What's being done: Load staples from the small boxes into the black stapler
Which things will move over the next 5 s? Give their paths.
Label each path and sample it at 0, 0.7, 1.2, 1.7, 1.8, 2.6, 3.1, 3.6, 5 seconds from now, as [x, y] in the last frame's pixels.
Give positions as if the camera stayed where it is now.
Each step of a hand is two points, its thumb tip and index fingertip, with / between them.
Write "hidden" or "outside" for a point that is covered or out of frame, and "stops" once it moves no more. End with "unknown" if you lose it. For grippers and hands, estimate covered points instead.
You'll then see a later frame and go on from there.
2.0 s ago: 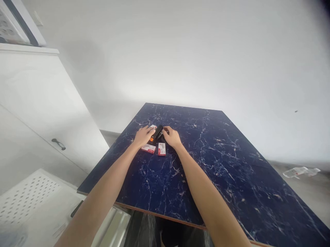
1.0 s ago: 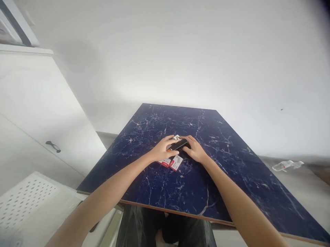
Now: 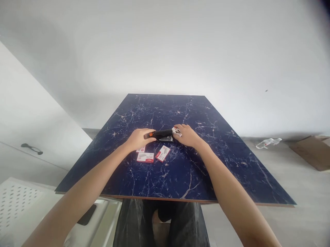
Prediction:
black stapler with orange button: [158, 135] [156, 131] [157, 131] [159, 131] [160, 130] [159, 131] [159, 130] [159, 131] [164, 129]
red and white staple box: [163, 153] [166, 148] [169, 144] [178, 138] [180, 136] [187, 135] [191, 134] [178, 127] hidden
red and white staple box: [145, 157] [145, 157] [145, 157] [145, 157] [145, 157] [145, 157] [145, 157] [145, 157] [161, 137]
small white printed box: [176, 131] [182, 125] stops
left hand: [156, 138]/[157, 133] [152, 135]/[152, 129] [151, 134]/[153, 129] [148, 130]/[151, 129] [149, 130]/[151, 129] [150, 130]/[150, 130] [149, 130]/[150, 129] [149, 129]/[152, 126] [155, 140]/[160, 132]
right hand: [174, 133]/[173, 126] [160, 144]/[159, 141] [164, 149]/[160, 143] [179, 142]/[176, 135] [179, 140]/[177, 134] [169, 136]/[170, 134] [187, 138]/[188, 133] [181, 130]/[178, 124] [163, 142]/[161, 130]

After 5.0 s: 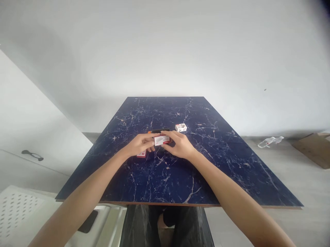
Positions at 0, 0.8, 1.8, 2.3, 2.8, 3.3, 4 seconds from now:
red and white staple box: [161, 140] [155, 135] [155, 139] [154, 133] [155, 134] [158, 137] [158, 138]
left hand: [156, 142]/[160, 134] [149, 132]/[150, 131] [151, 133]/[152, 133] [150, 132]/[151, 130] [152, 132]/[153, 131] [154, 134]/[154, 132] [155, 134]/[156, 133]
right hand: [164, 144]/[161, 133] [167, 137]/[164, 136] [163, 145]/[165, 147] [168, 136]/[168, 138] [168, 137]/[166, 134] stops

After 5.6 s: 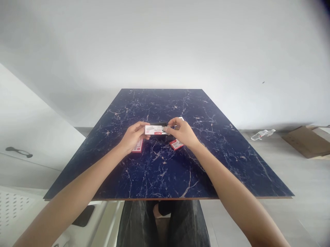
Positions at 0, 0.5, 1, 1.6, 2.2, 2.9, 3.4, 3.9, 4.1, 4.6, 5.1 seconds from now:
black stapler with orange button: [159, 124] [159, 124] [159, 124] [159, 124] [159, 124] [155, 128] [155, 130] [157, 132] stops
red and white staple box: [154, 130] [153, 128] [156, 128] [157, 130] [159, 134] [162, 153] stops
left hand: [148, 127]/[150, 126] [147, 127]/[149, 124] [148, 127]/[153, 125] [150, 135]/[153, 124] [153, 138]/[157, 128] [149, 133]/[150, 123] [149, 134]/[151, 125] [151, 135]/[152, 128] stops
right hand: [165, 129]/[168, 127] [167, 124]/[167, 126] [164, 125]/[165, 127] [168, 124]/[165, 130] [166, 127]/[162, 135] [185, 130]/[182, 127] [181, 130]/[184, 130] [179, 130]/[179, 128] [180, 128]/[180, 127] [181, 128]/[181, 126] [174, 135]/[173, 132]

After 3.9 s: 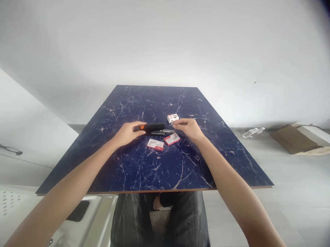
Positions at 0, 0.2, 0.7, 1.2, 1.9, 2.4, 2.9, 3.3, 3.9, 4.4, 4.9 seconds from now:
black stapler with orange button: [152, 128] [153, 128] [152, 128] [153, 128] [153, 127] [153, 129] [159, 130] stops
red and white staple box: [172, 139] [172, 139] [172, 139] [172, 139] [172, 139] [172, 139] [172, 139] [168, 138] [166, 147] [162, 153] [164, 137]
red and white staple box: [156, 145] [156, 145] [156, 145] [156, 145] [156, 145] [156, 145] [156, 145] [156, 145] [158, 151] [151, 157] [152, 141]
red and white staple box: [132, 142] [132, 142] [132, 142] [132, 142] [132, 142] [132, 142] [132, 142] [136, 136] [143, 138] [144, 139] [145, 135]
left hand: [146, 132]/[147, 124] [146, 131]/[146, 124] [145, 130]/[146, 125] [146, 131]/[146, 126] [145, 131]/[146, 124] [146, 135]/[147, 124] [138, 135]/[141, 122] [144, 143]/[147, 127] [145, 148]/[149, 124] [145, 146]/[150, 125] [146, 142]/[147, 122]
right hand: [173, 127]/[173, 124] [174, 125]/[174, 123] [175, 125]/[175, 123] [169, 131]/[168, 128] [172, 128]/[171, 127] [157, 134]/[165, 117] [171, 126]/[175, 127] [167, 144]/[169, 137] [171, 158]/[163, 151] [165, 167]/[153, 148] [159, 149]/[166, 137]

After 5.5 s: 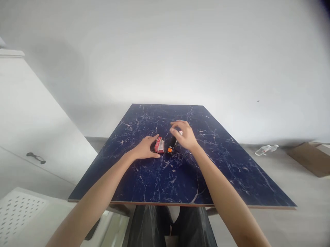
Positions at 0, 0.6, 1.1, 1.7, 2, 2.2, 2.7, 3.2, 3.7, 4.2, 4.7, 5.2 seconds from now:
black stapler with orange button: [172, 144] [172, 144] [172, 144] [172, 144] [172, 144] [172, 144] [172, 144] [175, 145] [175, 149] stops
red and white staple box: [158, 144] [158, 140] [160, 144] [161, 143] [160, 143] [164, 144] [164, 146] [166, 150] [167, 150] [169, 154] stops
red and white staple box: [160, 146] [164, 145] [163, 149] [163, 148] [163, 148] [163, 149] [164, 150] [166, 153] [168, 154] [169, 158] stops
red and white staple box: [161, 150] [161, 150] [161, 150] [161, 150] [161, 150] [162, 151] [162, 152] [165, 156] [168, 157] [170, 162] stops
small white printed box: [180, 132] [183, 133] [183, 133] [183, 133] [182, 133] [182, 133] [181, 134] [180, 135] [176, 137] [175, 129] [164, 144] [168, 143]
left hand: [160, 156]/[159, 134] [160, 141]/[160, 134] [157, 140]/[160, 135] [159, 141]/[159, 133] [162, 140]/[160, 137] [164, 139]/[165, 136] [164, 157]/[163, 135] [166, 161]/[168, 138] [169, 161]/[169, 138] [173, 166]/[169, 138] [159, 138]/[157, 130] [169, 164]/[167, 135]
right hand: [173, 131]/[172, 131] [181, 134]/[184, 130] [181, 135]/[183, 130] [180, 135]/[183, 130] [180, 135]/[183, 130] [180, 135]/[183, 130] [180, 136]/[181, 130] [178, 137]/[179, 130] [174, 140]/[172, 133] [176, 133]/[177, 124] [168, 141]/[165, 135] [174, 131]/[172, 141]

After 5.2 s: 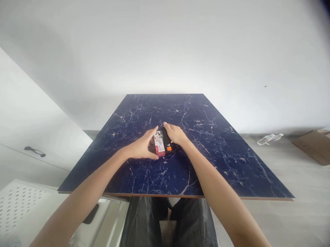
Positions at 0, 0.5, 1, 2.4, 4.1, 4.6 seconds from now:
black stapler with orange button: [167, 139] [166, 139] [199, 129] [227, 122] [227, 122] [204, 120]
red and white staple box: [160, 145] [159, 145] [192, 134] [216, 127] stops
red and white staple box: [160, 150] [159, 149] [191, 139] [215, 131] stops
red and white staple box: [160, 154] [160, 152] [191, 142] [216, 133] stops
small white printed box: [158, 134] [158, 134] [189, 127] [211, 120] stops
left hand: [158, 156]/[157, 126] [159, 158]/[158, 126] [192, 146]/[191, 118] [162, 113]/[161, 119] unknown
right hand: [165, 122]/[164, 133] [162, 124]/[165, 134] [198, 134]/[200, 125] [174, 122]/[177, 121] [230, 125]/[237, 119] [206, 123]/[206, 123]

